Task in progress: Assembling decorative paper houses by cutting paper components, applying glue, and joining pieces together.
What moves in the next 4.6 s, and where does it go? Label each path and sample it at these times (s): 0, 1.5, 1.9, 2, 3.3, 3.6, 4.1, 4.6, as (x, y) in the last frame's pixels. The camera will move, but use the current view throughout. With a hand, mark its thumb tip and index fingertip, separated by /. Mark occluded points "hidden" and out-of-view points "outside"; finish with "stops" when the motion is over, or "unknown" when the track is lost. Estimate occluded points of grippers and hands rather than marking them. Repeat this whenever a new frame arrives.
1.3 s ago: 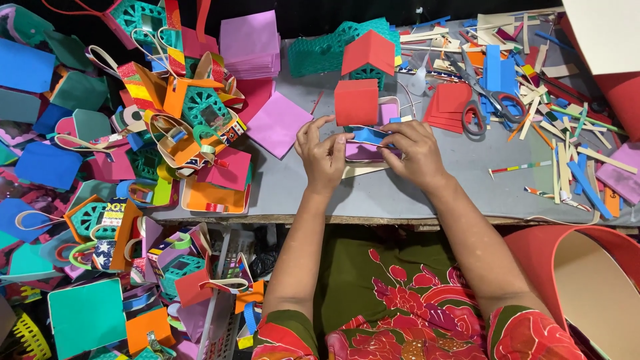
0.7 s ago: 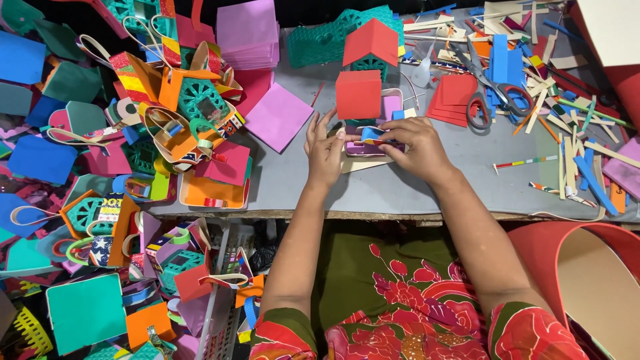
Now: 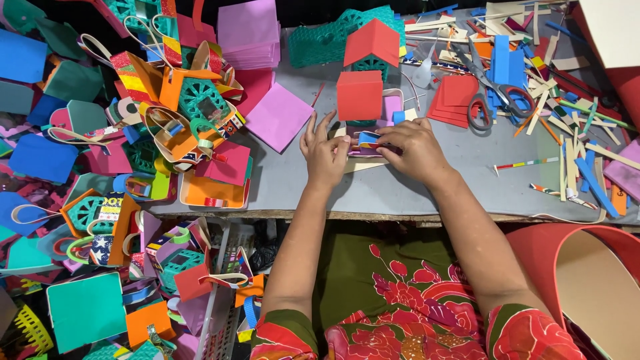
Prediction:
small blue foam piece with trim: (367, 139) (370, 142) (375, 145) (375, 146) (379, 144) (379, 144) (378, 144) (371, 139)
left hand: (348, 140)/(357, 143) (364, 140)/(356, 151) (364, 142)/(357, 150) (363, 142)/(358, 150) (367, 143)/(360, 152) (368, 143)/(359, 153) (361, 143)/(352, 144) (336, 129)/(339, 121)
right hand: (380, 148)/(378, 143) (381, 153)/(377, 149) (385, 150)/(384, 143) (388, 151)/(387, 144) (392, 157)/(397, 152) (390, 161)/(396, 151) (391, 160)/(395, 150) (389, 165)/(390, 149)

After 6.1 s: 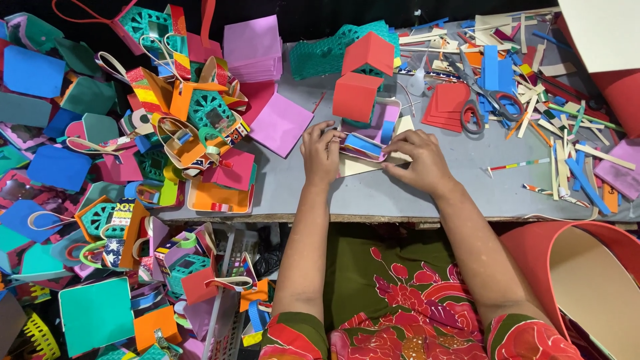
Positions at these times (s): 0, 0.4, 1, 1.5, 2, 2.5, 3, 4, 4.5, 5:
red-roofed house on purple tray base: (364, 122) (361, 119) (359, 110) (367, 118) (371, 128) (371, 126) (373, 126) (369, 125) (364, 119) (365, 119)
small blue foam piece with trim: (362, 145) (357, 145) (339, 132) (338, 129) (341, 136) (342, 127) (344, 124) (340, 139) (334, 126) (333, 126)
left hand: (336, 141)/(343, 140) (331, 135)/(329, 137) (319, 131)/(308, 113) (325, 131)/(315, 113) (350, 142)/(338, 120) (350, 126)/(343, 116) (350, 127)/(347, 116) (333, 137)/(328, 137) (339, 139)/(330, 128) (351, 148)/(355, 138)
right hand: (384, 165)/(385, 152) (411, 129)/(406, 121) (387, 131)/(391, 123) (384, 139)/(393, 127) (395, 137)/(404, 130) (396, 135)/(404, 128) (397, 136)/(405, 131) (397, 138)/(406, 136) (390, 136)/(398, 131) (387, 139)/(396, 133)

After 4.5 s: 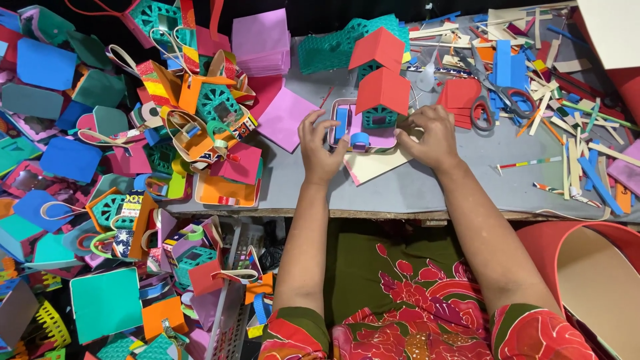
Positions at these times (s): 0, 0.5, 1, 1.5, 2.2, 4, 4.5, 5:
red-roofed house on purple tray base: (372, 116) (373, 116) (371, 116) (348, 120) (342, 120) (347, 114) stops
small blue foam piece with trim: (341, 123) (340, 122) (340, 120) (319, 120) (311, 121) (318, 110) stops
left hand: (346, 136)/(337, 125) (358, 145)/(362, 135) (338, 132)/(338, 123) (314, 133)/(318, 129) (315, 128)/(317, 123) (318, 124)/(318, 121) (319, 122)/(320, 120) (319, 120)/(321, 117)
right hand: (398, 134)/(406, 129) (395, 136)/(404, 130) (393, 139)/(400, 132) (397, 131)/(403, 131) (535, 61)/(524, 61) unknown

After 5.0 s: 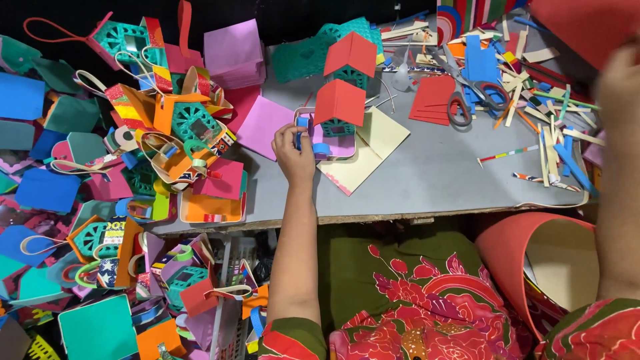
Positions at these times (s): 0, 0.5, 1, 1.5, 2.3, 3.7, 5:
red-roofed house on purple tray base: (331, 126) (333, 124) (335, 132) (335, 132) (335, 132) (335, 132) (290, 131)
small blue foam piece with trim: (301, 128) (303, 127) (307, 143) (307, 143) (307, 143) (307, 143) (281, 156)
grey-handled scissors: (468, 85) (468, 85) hidden hidden (452, 59) (478, 92) (473, 90)
large red foam sheet: hidden (528, 41) (532, 90) (535, 89) (599, 82) (530, 67) (500, 70)
small translucent glue bottle: (401, 78) (401, 78) (401, 78) (401, 78) (401, 78) (401, 78) (319, 71)
left hand: (303, 135)/(305, 131) (302, 135)/(306, 130) (354, 159)/(353, 153) (448, 155)/(427, 126) (493, 110)/(508, 56) (436, 150)/(433, 123) (333, 138)/(334, 132)

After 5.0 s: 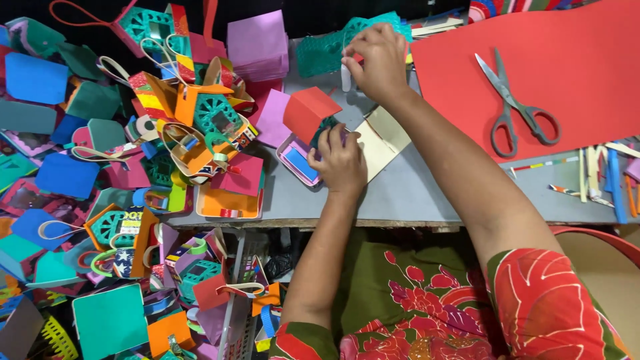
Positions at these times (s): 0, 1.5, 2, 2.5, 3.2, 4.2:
grey-handled scissors: (512, 104) (508, 107) (508, 109) (523, 98) (539, 80) (539, 80)
large red foam sheet: (530, 80) (530, 80) (564, 87) (562, 90) (537, 96) (630, 78)
left hand: (353, 145)/(356, 139) (396, 155)/(394, 151) (444, 149)/(433, 137) (430, 148)/(436, 123) (407, 150)/(406, 126) (401, 149)/(395, 130)
right hand: (342, 59)/(347, 56) (513, 126)/(537, 119) (496, 138)/(532, 123) (523, 118)/(548, 111) (434, 180)/(448, 132) (570, 110)/(582, 103)

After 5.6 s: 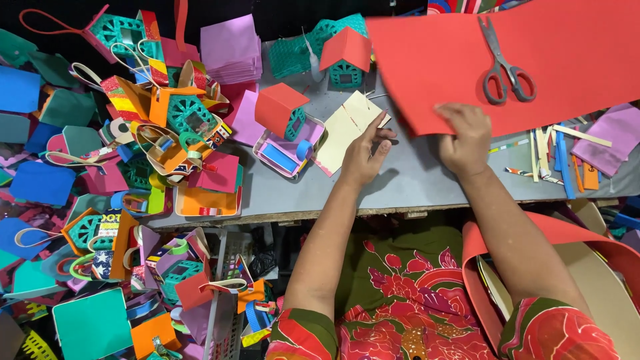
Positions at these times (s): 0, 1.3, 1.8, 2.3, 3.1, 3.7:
large red foam sheet: (510, 65) (436, 75) stops
large cream sheet: hidden hidden hidden hidden (519, 52) (393, 44)
left hand: (388, 142)/(384, 113) (394, 148)/(393, 118) (390, 147)/(390, 119) (389, 140)/(388, 117) (400, 122)/(395, 98) (344, 106)/(331, 92)

